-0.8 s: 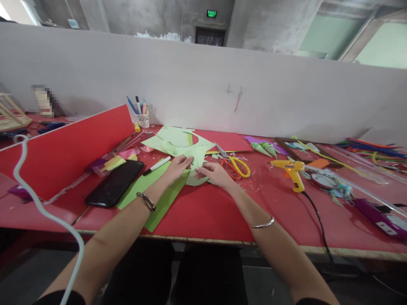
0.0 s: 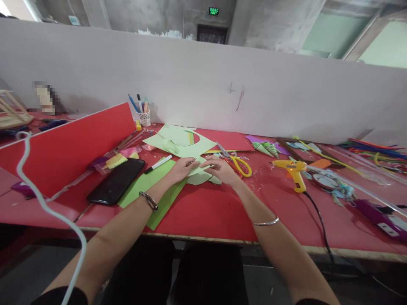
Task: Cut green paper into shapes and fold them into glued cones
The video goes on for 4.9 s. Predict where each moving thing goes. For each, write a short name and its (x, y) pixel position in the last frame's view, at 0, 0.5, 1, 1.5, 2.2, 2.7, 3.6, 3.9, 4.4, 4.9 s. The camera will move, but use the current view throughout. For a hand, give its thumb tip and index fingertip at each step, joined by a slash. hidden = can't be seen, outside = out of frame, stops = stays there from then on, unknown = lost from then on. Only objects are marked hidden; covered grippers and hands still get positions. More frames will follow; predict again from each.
left hand: (201, 163)/(193, 170) (202, 162)/(198, 171) (207, 170)/(203, 173) (207, 167)/(203, 174) (203, 161)/(202, 171) (201, 160)/(200, 168) (204, 164)/(198, 174) (206, 166)/(203, 176) (207, 169)/(203, 174) (204, 164)/(201, 167)
right hand: (204, 170)/(201, 168) (204, 165)/(210, 167) (205, 162)/(211, 164) (205, 162)/(211, 162) (207, 160)/(209, 159) (207, 163)/(206, 162) (208, 160)/(214, 161) (208, 161)/(214, 161) (211, 157)/(213, 158) (205, 162)/(209, 163)

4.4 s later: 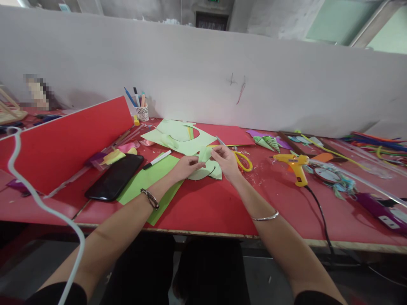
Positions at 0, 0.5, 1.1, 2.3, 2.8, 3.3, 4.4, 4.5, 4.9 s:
small light green paper piece: (205, 155) (200, 158) (203, 164) (198, 158) (198, 158) (193, 158) (193, 159) (193, 158) (191, 156)
left hand: (206, 164)/(203, 169) (204, 159)/(200, 162) (206, 161)/(204, 162) (199, 153)/(193, 158) (199, 152)/(191, 157) (200, 161)/(196, 162) (192, 149)/(191, 155) (192, 149)/(191, 155) (188, 146)/(188, 152)
right hand: (210, 152)/(213, 152) (205, 156)/(209, 157) (205, 156)/(209, 157) (200, 161)/(200, 172) (199, 162)/(203, 171) (199, 166)/(206, 176) (199, 162)/(206, 173) stops

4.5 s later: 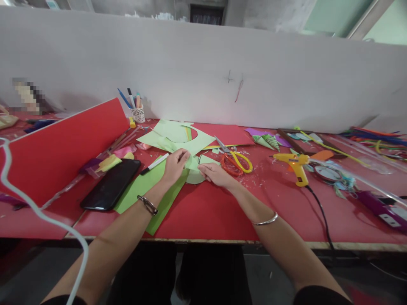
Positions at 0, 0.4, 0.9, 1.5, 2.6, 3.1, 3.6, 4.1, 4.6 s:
small light green paper piece: (191, 163) (189, 160) (185, 153) (202, 186) (212, 184) (206, 194) (205, 198) stops
left hand: (190, 153)/(189, 159) (185, 150)/(186, 156) (179, 141)/(180, 148) (203, 186)/(203, 166) (205, 199)/(193, 212) (199, 206)/(187, 216) (203, 206)/(197, 217) (201, 210)/(199, 216) (198, 209)/(198, 213)
right hand: (197, 166)/(204, 177) (197, 167)/(204, 178) (207, 154)/(207, 160) (208, 194)/(210, 190) (213, 188)/(211, 204) (212, 209)/(205, 194) (211, 207)/(201, 194) (211, 209)/(200, 198) (212, 209)/(199, 196)

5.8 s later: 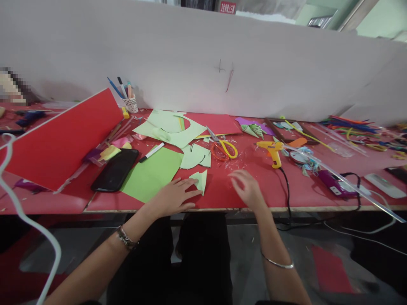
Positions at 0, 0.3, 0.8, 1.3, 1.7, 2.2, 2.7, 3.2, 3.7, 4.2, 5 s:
yellow hot glue gun: (272, 149) (272, 149) (272, 149) (256, 158) (237, 169) (231, 173) (229, 172) (227, 171) stops
left hand: (195, 204)/(202, 193) (205, 199)/(206, 183) (203, 196)/(206, 183) (203, 196)/(207, 183) (203, 194)/(206, 181) stops
right hand: (233, 181)/(228, 176) (266, 164)/(279, 159) (270, 158)/(280, 152) unknown

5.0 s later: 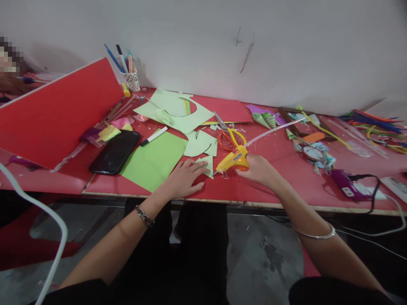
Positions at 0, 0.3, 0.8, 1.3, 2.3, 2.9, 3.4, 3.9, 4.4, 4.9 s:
yellow hot glue gun: (235, 159) (235, 159) (235, 159) (235, 156) (233, 149) (232, 147) (232, 147) (234, 151) (232, 147) (235, 156)
right hand: (238, 169)/(241, 165) (242, 168)/(241, 164) (241, 167)/(241, 164) (243, 165)/(243, 161) (241, 158)/(242, 152) (233, 157)/(240, 147) (236, 156)/(241, 148) (238, 159)/(242, 154) (236, 156)/(241, 149) (242, 165)/(244, 160)

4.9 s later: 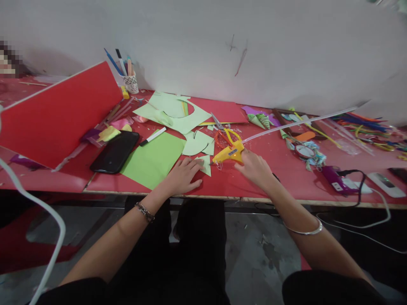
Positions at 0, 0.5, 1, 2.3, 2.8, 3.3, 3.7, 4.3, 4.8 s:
yellow hot glue gun: (230, 152) (233, 159) (233, 162) (278, 143) stops
left hand: (202, 180)/(204, 171) (202, 180)/(203, 171) (201, 180)/(203, 170) (199, 178)/(202, 164) (196, 171)/(198, 170) (204, 171)/(202, 171) (204, 173)/(201, 167) (203, 187)/(204, 176) (210, 196)/(208, 176)
right hand: (238, 163)/(239, 157) (239, 168)/(242, 163) (239, 171)/(242, 165) (271, 150)/(277, 148) (269, 164)/(284, 158) (223, 181)/(218, 173) (213, 171)/(209, 170) (211, 168)/(210, 169) (211, 169)/(210, 166)

